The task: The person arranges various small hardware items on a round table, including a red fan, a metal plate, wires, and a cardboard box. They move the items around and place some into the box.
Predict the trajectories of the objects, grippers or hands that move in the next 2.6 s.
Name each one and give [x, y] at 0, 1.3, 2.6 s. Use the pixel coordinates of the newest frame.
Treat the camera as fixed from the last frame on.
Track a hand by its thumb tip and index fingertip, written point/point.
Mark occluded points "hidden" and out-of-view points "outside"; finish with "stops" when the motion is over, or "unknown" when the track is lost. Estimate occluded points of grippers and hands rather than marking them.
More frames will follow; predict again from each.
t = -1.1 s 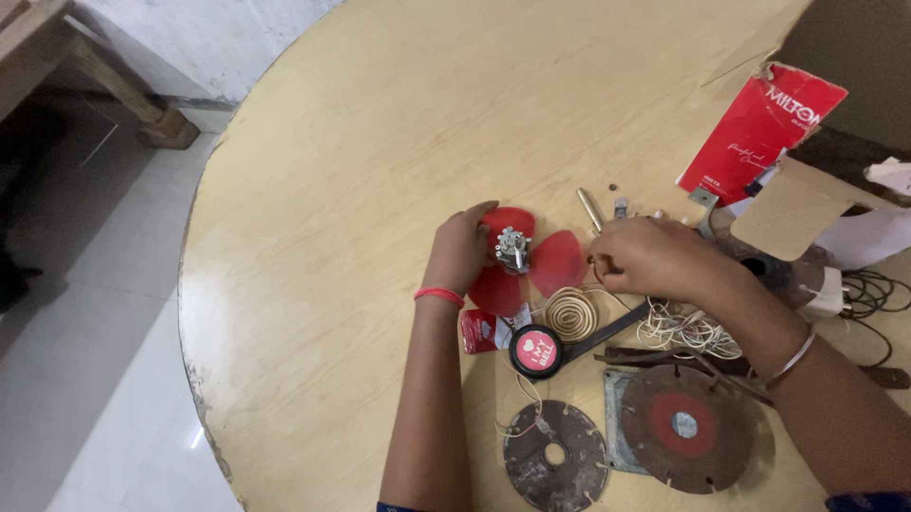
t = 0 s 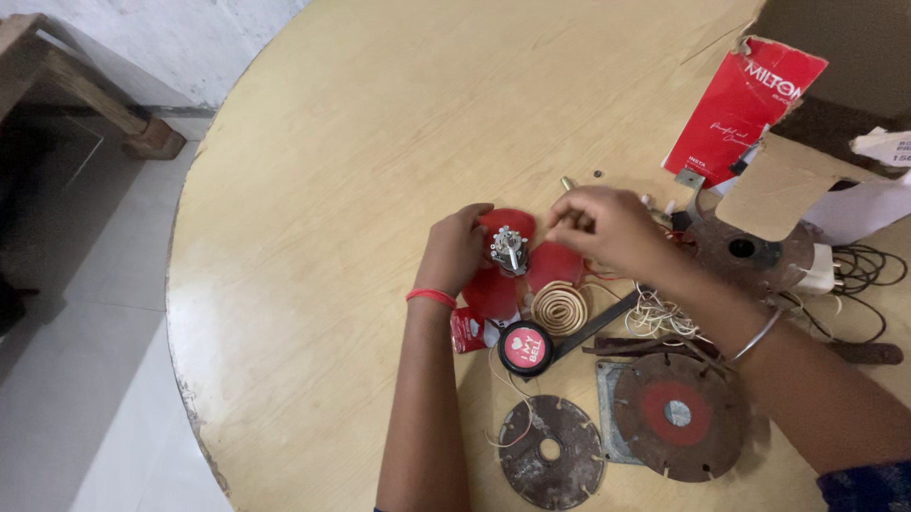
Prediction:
left hand: [479, 227]/[490, 209] [477, 218]/[487, 192] [464, 214]/[469, 199]
right hand: [555, 238]/[557, 227] [552, 233]/[550, 235] [595, 228]/[599, 218]

